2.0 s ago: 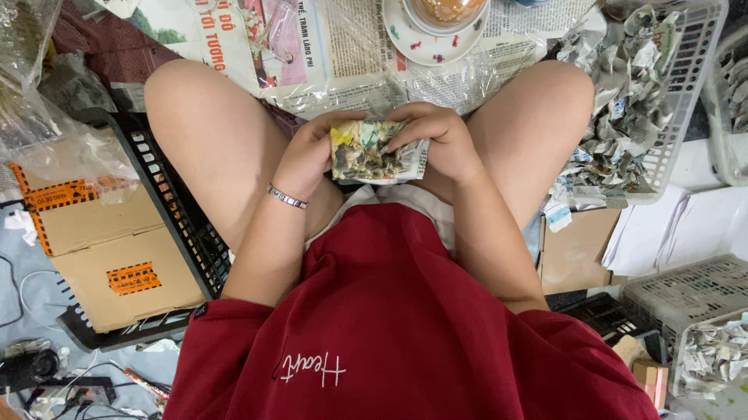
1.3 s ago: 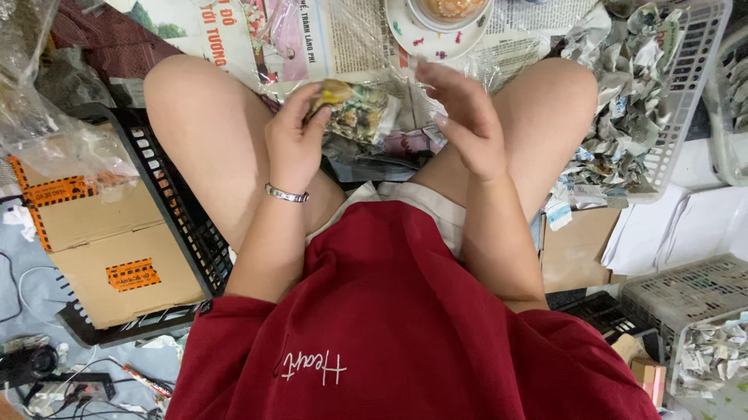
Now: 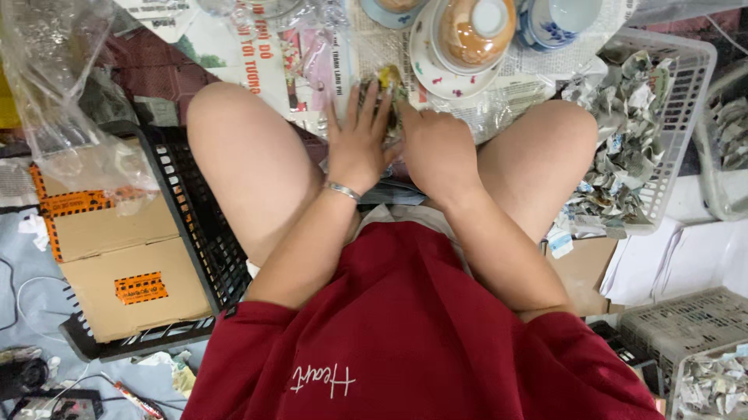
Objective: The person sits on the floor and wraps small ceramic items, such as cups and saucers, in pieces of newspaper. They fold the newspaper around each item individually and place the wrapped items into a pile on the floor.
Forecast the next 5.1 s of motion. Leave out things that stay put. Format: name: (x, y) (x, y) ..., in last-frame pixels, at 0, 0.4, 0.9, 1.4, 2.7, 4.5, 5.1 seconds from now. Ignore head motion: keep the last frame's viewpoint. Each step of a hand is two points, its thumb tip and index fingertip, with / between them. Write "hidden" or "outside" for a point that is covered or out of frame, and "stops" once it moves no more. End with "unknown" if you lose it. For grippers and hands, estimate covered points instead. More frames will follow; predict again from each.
folded colorful newspaper piece: (386, 91) (395, 83) (399, 84) (352, 65) (341, 63) (348, 48) (348, 48)
newspaper sheet with blue headline: hidden hidden hidden hidden hidden outside (380, 116)
left hand: (398, 146)/(385, 95) (409, 129)/(412, 100) (411, 145)/(407, 106) (345, 122)/(366, 105) (348, 118)/(350, 104) (347, 41)/outside (372, 130)/(358, 81)
right hand: (412, 135)/(408, 107) (303, 90)/(303, 42) (305, 65)/(325, 57) (371, 97)/(379, 58) (367, 93)/(360, 43) outside (401, 120)/(425, 130)

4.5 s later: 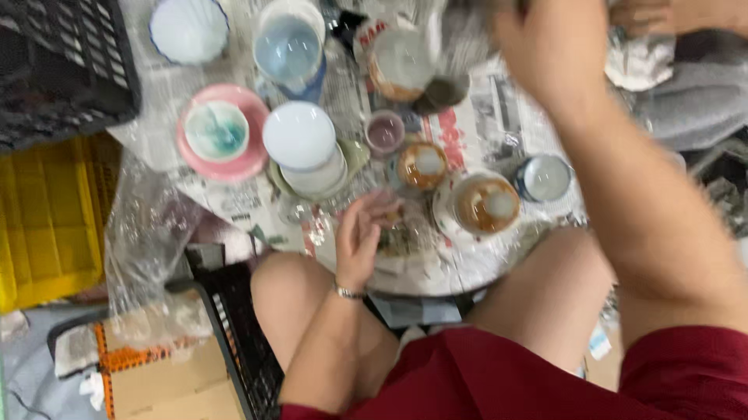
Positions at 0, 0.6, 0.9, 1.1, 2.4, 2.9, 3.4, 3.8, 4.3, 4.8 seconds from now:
newspaper sheet with blue headline: (462, 33) (415, 275) (414, 292) (418, 285) (407, 280) (413, 287) (399, 311) (404, 304) (397, 313) (391, 314)
small blue and white ceramic cup: hidden hidden hidden hidden hidden hidden hidden hidden (401, 279) (439, 326)
left hand: (381, 226)/(372, 192) (409, 287)/(390, 244) (394, 295)/(394, 247) (401, 287)/(389, 242) (362, 259)/(385, 240) (402, 276)/(393, 246) (369, 256)/(393, 246) (375, 255)/(401, 245) (388, 253)/(408, 245) (370, 263)/(381, 254)
right hand: (492, 54)/(508, 45) (435, 279)/(456, 282) (436, 292)/(453, 294) (435, 294)/(449, 277) (455, 309)/(458, 301) (430, 282)/(452, 272) (439, 294)/(448, 297) (458, 262)/(438, 258) (462, 265)/(462, 247) (438, 335)/(442, 322)

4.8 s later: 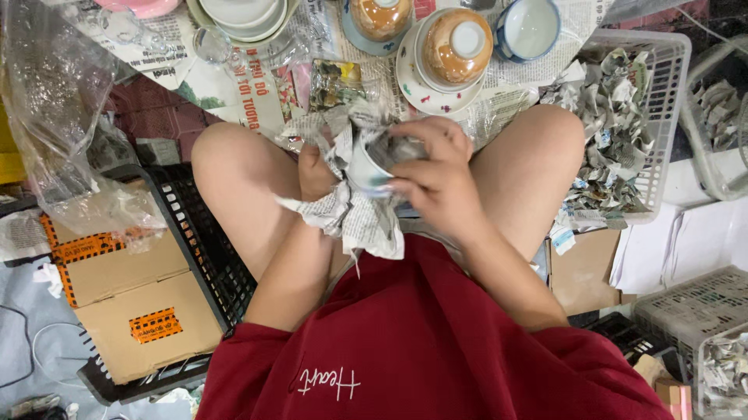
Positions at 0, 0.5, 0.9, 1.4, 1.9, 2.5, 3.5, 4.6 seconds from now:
newspaper sheet with blue headline: (351, 192) (357, 177) (352, 167) (364, 171) (375, 158) (387, 175) (515, 192) (336, 192)
small blue and white ceramic cup: (381, 161) (466, 181) (546, 33) (538, 23) stops
left hand: (329, 136)/(342, 127) (328, 129)/(336, 120) (330, 131)/(338, 120) (333, 134)/(333, 145) (343, 130)/(336, 161) (348, 138)/(349, 136) (369, 153)/(365, 139) (346, 140)/(366, 130)
right hand: (386, 188)/(392, 175) (500, 185)/(496, 175) (555, 49)/(561, 39) (513, 79)/(541, 47) (372, 202)/(410, 128) (462, 144)/(462, 126) (483, 163)/(453, 151) (378, 197)/(370, 167)

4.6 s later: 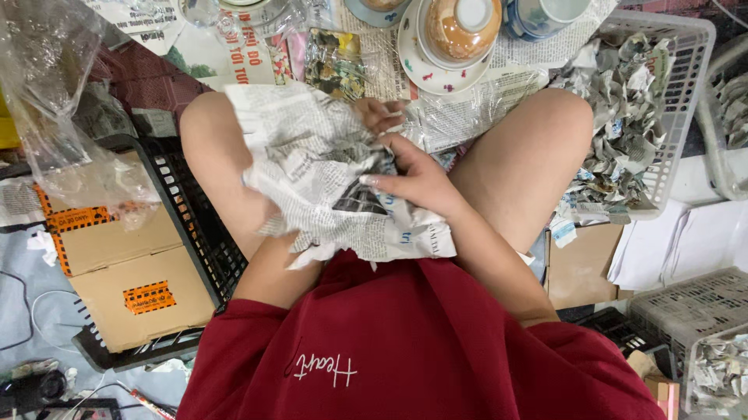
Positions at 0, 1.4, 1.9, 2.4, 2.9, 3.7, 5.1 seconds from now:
newspaper sheet with blue headline: (333, 175) (403, 158) (383, 162) (370, 154) (369, 156) (374, 155) (388, 139)
left hand: (346, 120)/(367, 111) (360, 162)/(347, 103) (348, 144)/(343, 112) (350, 139)/(350, 133) (340, 138)/(341, 134) (351, 141)/(353, 134) (292, 97)/(302, 109)
right hand: (377, 183)/(370, 151) (461, 139)/(473, 117) (425, 172)/(432, 125) (403, 148)/(399, 122) (405, 155)/(401, 126) (401, 156)/(400, 125) (446, 129)/(440, 128)

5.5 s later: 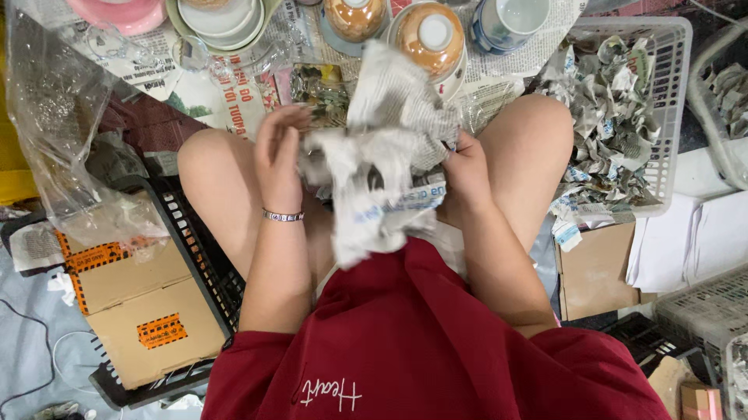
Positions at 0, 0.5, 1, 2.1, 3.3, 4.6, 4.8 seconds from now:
newspaper sheet with blue headline: (380, 157) (377, 174) (364, 199) (373, 179) (360, 200) (387, 184) (374, 189)
left hand: (293, 131)/(296, 114) (331, 144)/(333, 146) (291, 127)/(310, 122) (316, 134)/(321, 148) (336, 141)/(352, 134) (405, 210)/(363, 134) (385, 210)/(364, 131)
right hand: (432, 145)/(429, 132) (425, 149)/(416, 146) (420, 182)/(410, 168) (432, 158)/(434, 140) (399, 167)/(402, 135) (431, 157)/(430, 133) (403, 187)/(403, 169)

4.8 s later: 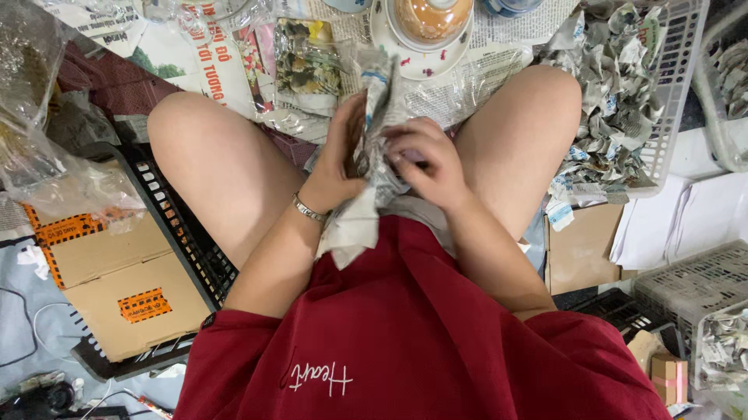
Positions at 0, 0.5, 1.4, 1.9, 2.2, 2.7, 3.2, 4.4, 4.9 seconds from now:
newspaper sheet with blue headline: (368, 163) (354, 140) (376, 180) (385, 176) (381, 164) (386, 146) (374, 143) (384, 150) (396, 198)
left hand: (379, 186)/(358, 97) (349, 129)/(342, 102) (384, 179)/(375, 138) (346, 165)/(339, 152) (324, 116)/(324, 121) (343, 146)/(335, 103) (325, 107)/(308, 93) (331, 124)/(327, 106) (368, 198)/(367, 180)
right hand: (399, 162)/(400, 143) (368, 171)/(368, 131) (411, 169)/(405, 153) (427, 146)/(433, 135) (423, 147)/(429, 127) (430, 129)/(441, 106) (417, 147)/(419, 139) (430, 133)/(431, 119) (438, 146)/(416, 119)

